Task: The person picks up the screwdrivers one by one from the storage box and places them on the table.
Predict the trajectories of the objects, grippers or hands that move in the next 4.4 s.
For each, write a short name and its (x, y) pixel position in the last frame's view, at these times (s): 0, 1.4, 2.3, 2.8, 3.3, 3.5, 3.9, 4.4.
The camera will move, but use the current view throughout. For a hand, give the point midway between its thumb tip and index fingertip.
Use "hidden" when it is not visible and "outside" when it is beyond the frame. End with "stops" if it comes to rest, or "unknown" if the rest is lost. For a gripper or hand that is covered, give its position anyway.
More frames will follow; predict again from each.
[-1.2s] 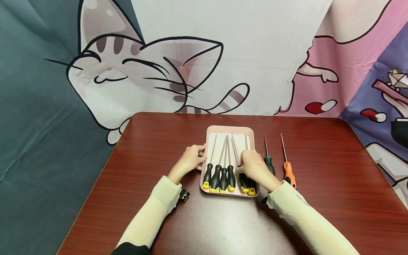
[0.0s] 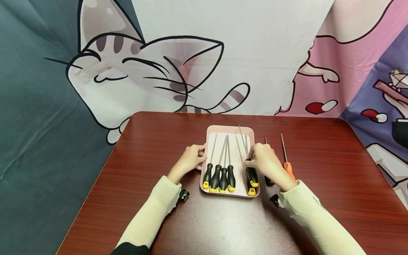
black and yellow screwdriver: (250, 168) (262, 166) (279, 166) (287, 167) (295, 166) (298, 166) (302, 167) (306, 168)
right hand: (248, 162) (261, 161) (276, 161) (285, 161) (293, 161) (296, 160) (300, 161) (304, 163)

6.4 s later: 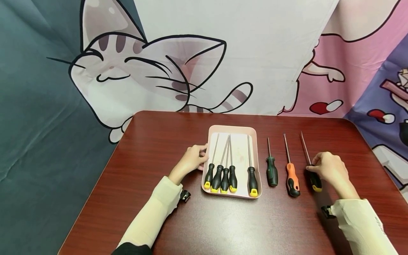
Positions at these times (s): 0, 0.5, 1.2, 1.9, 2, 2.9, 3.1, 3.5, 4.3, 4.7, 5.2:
right hand: (311, 168) (310, 170) (310, 169) (308, 165) (307, 164) (284, 154) (276, 154) (255, 160) (247, 172) stops

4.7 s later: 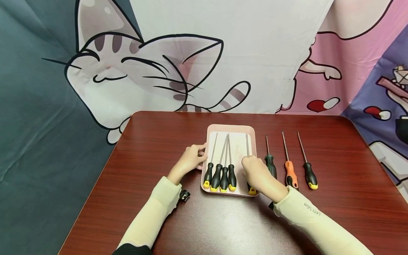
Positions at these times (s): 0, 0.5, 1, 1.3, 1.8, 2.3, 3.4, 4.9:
large black and yellow screwdriver: (250, 171) (249, 171) (248, 171) (247, 171) (246, 171) (245, 171) (246, 169) (259, 164)
right hand: (246, 172) (247, 173) (245, 174) (245, 172) (244, 171) (243, 171) (243, 168) (257, 162)

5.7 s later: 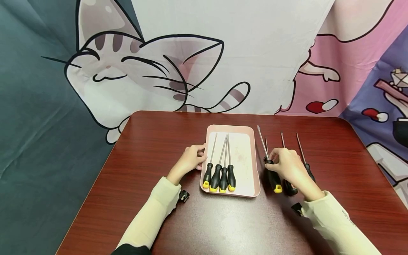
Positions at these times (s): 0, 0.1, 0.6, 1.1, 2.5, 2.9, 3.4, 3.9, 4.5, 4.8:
large black and yellow screwdriver: (270, 166) (272, 166) (278, 166) (285, 167) (297, 166) (303, 165) (309, 165) (315, 164) (318, 164) (322, 164)
right hand: (269, 164) (270, 163) (276, 165) (283, 166) (295, 165) (300, 164) (306, 164) (312, 163) (317, 162) (320, 163)

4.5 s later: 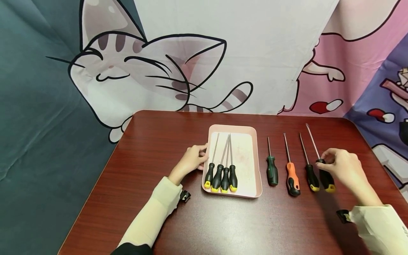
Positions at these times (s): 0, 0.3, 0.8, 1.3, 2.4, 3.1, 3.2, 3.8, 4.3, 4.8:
large black and yellow screwdriver: (322, 165) (326, 165) (328, 166) (332, 167) (335, 169) (333, 172) stops
right hand: (320, 163) (324, 165) (327, 165) (331, 167) (335, 169) (333, 171) (332, 171) (333, 171) stops

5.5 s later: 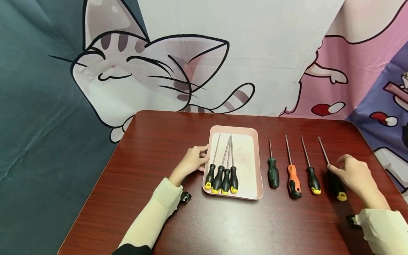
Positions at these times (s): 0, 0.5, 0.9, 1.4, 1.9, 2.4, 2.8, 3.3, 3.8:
left hand: (209, 151) (210, 151) (210, 151) (210, 152) (208, 151) (207, 151) (214, 152) (223, 157) (233, 165)
right hand: (336, 166) (327, 158) (313, 154) (298, 152) (281, 152) (267, 153) (262, 151) (258, 153) (258, 153)

